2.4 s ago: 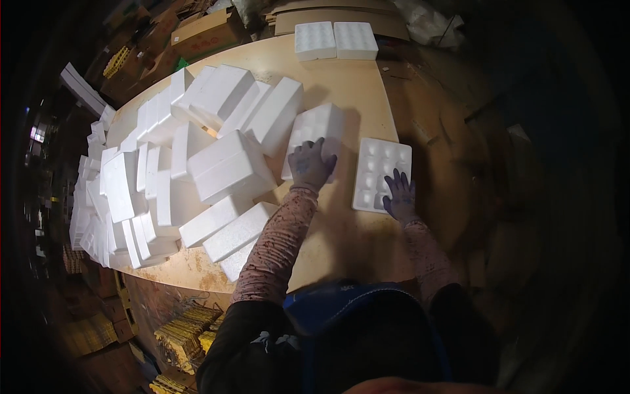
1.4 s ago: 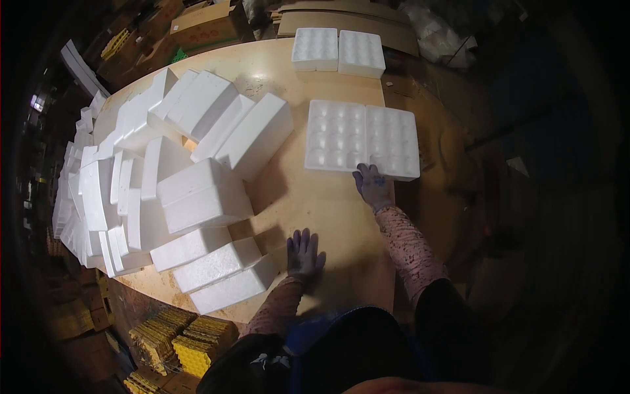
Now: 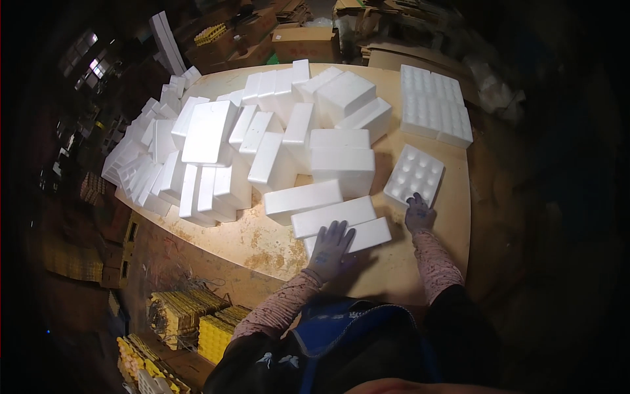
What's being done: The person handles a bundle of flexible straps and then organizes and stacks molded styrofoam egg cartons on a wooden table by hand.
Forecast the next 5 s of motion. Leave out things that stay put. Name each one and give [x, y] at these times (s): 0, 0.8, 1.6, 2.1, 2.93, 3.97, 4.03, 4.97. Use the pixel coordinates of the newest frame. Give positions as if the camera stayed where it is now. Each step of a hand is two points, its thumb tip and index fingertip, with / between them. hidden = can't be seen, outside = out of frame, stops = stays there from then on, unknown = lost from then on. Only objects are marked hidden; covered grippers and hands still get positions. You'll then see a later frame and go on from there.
white foam egg carton: [352, 239] [392, 235] [419, 163] [418, 151] stops
white foam egg carton: [414, 177] [441, 259] [460, 170] [457, 164] stops
white foam egg carton: [333, 216] [333, 216] [364, 249] [372, 249] [417, 260] [453, 219] stops
white foam egg carton: [302, 200] [302, 200] [302, 200] [307, 202] [366, 252] [410, 208] stops
left hand: [359, 257]/[357, 229] [410, 260]/[411, 243] [380, 281]/[369, 258] [290, 209]/[275, 192] [352, 287]/[352, 260] [275, 269]/[257, 259] [257, 266]/[238, 260] [248, 253]/[243, 236]
right hand: [413, 210]/[415, 198] [409, 291]/[412, 274] [426, 195]/[432, 192] [383, 241]/[389, 220] [413, 286]/[415, 272] [420, 246]/[426, 237] [418, 246]/[427, 235] [307, 273]/[314, 258]

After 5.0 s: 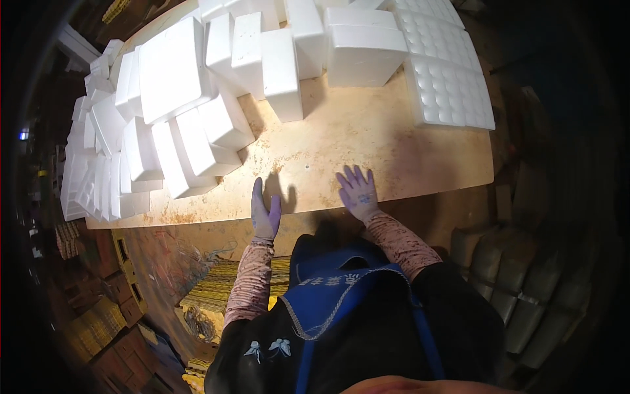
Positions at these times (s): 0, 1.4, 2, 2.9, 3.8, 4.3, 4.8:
white foam egg carton: hidden [298, 152] [304, 146] [434, 156] [453, 158] [453, 158] hidden
white foam egg carton: [366, 51] [363, 147] [374, 154] [482, 164] [491, 162] stops
white foam egg carton: [361, 19] [361, 19] [361, 19] [361, 19] [347, 99] [356, 148] [356, 148]
white foam egg carton: [307, 34] [307, 34] [307, 34] [307, 34] [307, 33] [309, 113] [309, 113]
white foam egg carton: hidden hidden hidden hidden outside outside [292, 0]
white foam egg carton: hidden hidden hidden hidden outside outside [320, 5]
white foam egg carton: hidden hidden hidden hidden outside outside [345, 19]
white foam egg carton: hidden [365, 12] [365, 12] [365, 12] [365, 12] [365, 12] [376, 33]
left hand: [276, 195]/[259, 179] [325, 193]/[311, 166] [293, 178]/[265, 158] [371, 222]/[365, 208] [304, 53]/[295, 25] [332, 29]/[324, 7] [320, 21]/outside
right hand: [344, 189]/[346, 169] [346, 180]/[347, 160] [334, 204]/[335, 182] [451, 196]/[458, 188] [358, 145]/[354, 127] [374, 25]/[395, 21] [375, 56]/[385, 39]

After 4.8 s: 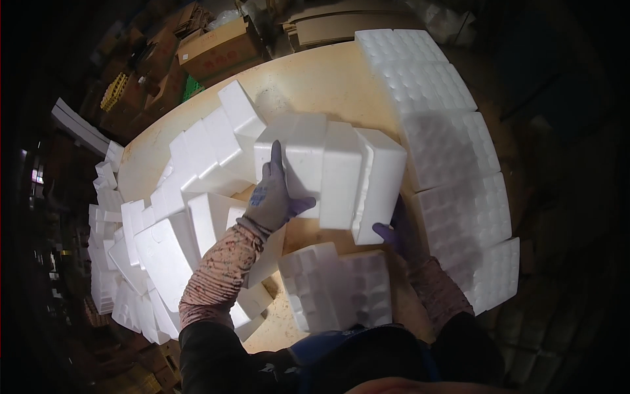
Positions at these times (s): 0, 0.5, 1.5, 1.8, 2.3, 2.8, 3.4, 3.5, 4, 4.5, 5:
white foam egg carton: [276, 153] [295, 166] [288, 79] [280, 128] [311, 195] [309, 204] [308, 202] [309, 203] [309, 202] [307, 190] [314, 143]
white foam egg carton: [308, 163] [329, 180] [340, 84] [340, 84] [340, 84] [340, 84] [300, 69] stops
white foam egg carton: [341, 175] [361, 193] [405, 73] [386, 71] [368, 82] [338, 89] [342, 62] [343, 59] [348, 61] stops
white foam egg carton: [379, 185] [407, 189] [390, 200] [390, 200] [390, 200] [390, 200] [390, 200] [390, 200] [387, 203] [366, 181] [369, 131]
left hand: [311, 196]/[275, 141] [319, 231]/[321, 192] [313, 96]/[302, 75] [318, 138]/[312, 123] [355, 186]/[338, 175] [331, 180]/[311, 161] [330, 185]/[311, 165] [331, 186]/[312, 165] [329, 181]/[311, 163] [326, 163]/[307, 146] [323, 315]/[309, 296]
right hand: [379, 225]/[390, 189] [383, 211]/[399, 178] [410, 101]/[424, 80] [394, 97]/[401, 75] [379, 95]/[382, 72] [345, 99]/[344, 82] [319, 86]/[324, 81] [320, 81]/[325, 76] [373, 164]/[375, 147] [359, 195]/[357, 185] [344, 172]/[347, 165]

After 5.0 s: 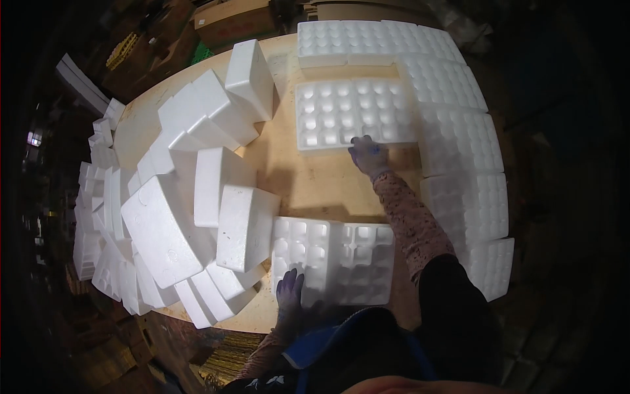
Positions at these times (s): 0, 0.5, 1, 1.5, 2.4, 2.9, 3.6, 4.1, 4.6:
white foam egg carton: [364, 263] [364, 263] [382, 230] [386, 144] [394, 136] stops
white foam egg carton: [305, 260] [305, 263] [313, 232] [326, 149] [335, 143] stops
white foam egg carton: [325, 115] [332, 85] stops
white foam egg carton: [382, 111] [387, 84] [382, 78] stops
white foam egg carton: [246, 227] [246, 227] [246, 227] [246, 227] [292, 251] [304, 260] [343, 231] [334, 229] [334, 229]
white foam egg carton: [219, 183] [219, 183] [219, 183] [219, 183] [379, 270] [383, 265] [404, 226] [395, 221] [395, 221]
white foam egg carton: [194, 302] [194, 302] [194, 302] [194, 302] [194, 302] [194, 302] [194, 302] [200, 281] [208, 303]
white foam egg carton: [213, 295] [213, 295] [213, 295] [213, 295] [213, 295] [213, 295] [213, 295] [219, 286] [227, 316]
white foam egg carton: [234, 280] [234, 280] [234, 280] [234, 280] [234, 280] [234, 280] [234, 280] [231, 276] [248, 321]
white foam egg carton: [163, 231] [163, 231] [163, 231] [163, 231] [163, 231] [163, 231] [163, 231] [163, 231] [172, 257]
left hand: [316, 297]/[303, 275] [294, 310]/[292, 296] [306, 280]/[307, 271] [327, 194]/[329, 181] [304, 308]/[290, 284] [310, 308]/[321, 296] [329, 287]/[336, 272] [209, 304]/[197, 291] [243, 328]/[229, 315]
right hand: [351, 149]/[355, 143] [355, 112]/[357, 98] [370, 265]/[369, 240] [375, 171]/[375, 149] [390, 288]/[419, 272] [365, 302]/[369, 289] [379, 272]/[386, 256] [233, 267]/[245, 239] [268, 325]/[272, 305]

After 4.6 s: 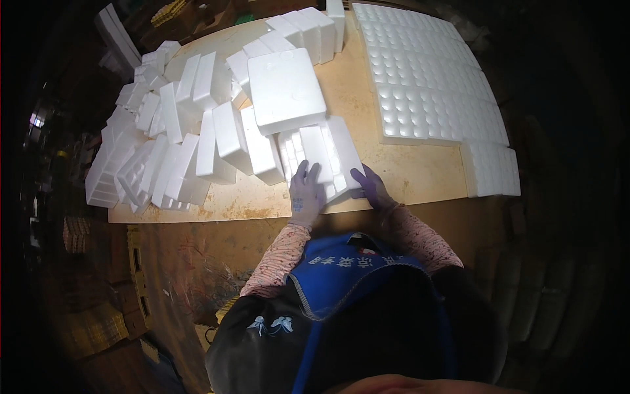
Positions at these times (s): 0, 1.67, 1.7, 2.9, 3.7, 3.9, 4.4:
white foam egg carton: [292, 156] [254, 141] [255, 141] [282, 166] stops
white foam egg carton: [318, 158] [413, 171] stops
white foam egg carton: [345, 153] [453, 168] stops
white foam egg carton: [286, 90] [325, 110] [325, 110] [332, 157] [335, 167] stops
white foam egg carton: hidden [245, 84] [245, 84] [245, 84] [267, 83] [269, 84] [265, 88]
white foam egg carton: hidden [263, 73] [263, 73] [263, 73] [298, 90] stops
white foam egg carton: hidden [280, 62] [280, 62] [280, 62] [326, 82] [337, 76] [337, 76]
left hand: [322, 187]/[315, 165] [265, 167]/[244, 154] [269, 170]/[250, 158] [287, 132]/[259, 116] [260, 118]/[255, 101] [263, 110]/[258, 88] [265, 117]/[267, 98]
right hand: [354, 171]/[351, 165] [372, 213]/[371, 207] [365, 200]/[369, 189] [342, 132]/[351, 122] [331, 129]/[343, 108] [346, 112]/[365, 93] [318, 107]/[324, 92]

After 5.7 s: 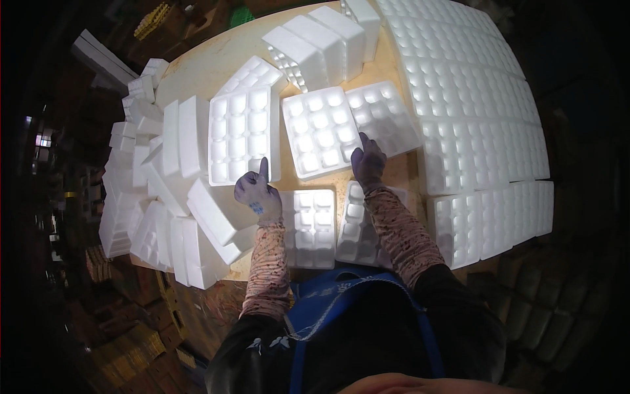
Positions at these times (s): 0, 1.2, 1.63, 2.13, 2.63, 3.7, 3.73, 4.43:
white foam egg carton: [243, 136] [266, 136] stops
white foam egg carton: [295, 58] [295, 58] [277, 58] [257, 67] [223, 58] stops
white foam egg carton: [321, 46] [321, 46] [309, 54] [308, 70] [294, 61] [258, 70] stops
white foam egg carton: [344, 37] [344, 37] [338, 47] [348, 65] [340, 64] [317, 70] [318, 69] [305, 51]
white foam egg carton: [362, 23] [362, 23] [362, 23] [362, 23] [371, 22] [360, 34] [360, 34] [356, 40]
left hand: [263, 185]/[267, 158] [306, 118]/[282, 109] [284, 77]/[277, 69] [265, 92]/[249, 78] [294, 88]/[292, 65] [259, 102]/[255, 100] [259, 100]/[255, 97] [270, 96]/[269, 92]
right hand: [359, 149]/[362, 133] [368, 90]/[383, 72] [342, 59]/[347, 51] [369, 67]/[382, 63] [388, 26]/[414, 24] [361, 73]/[351, 64] [361, 72]/[353, 64] [336, 72]/[337, 64]

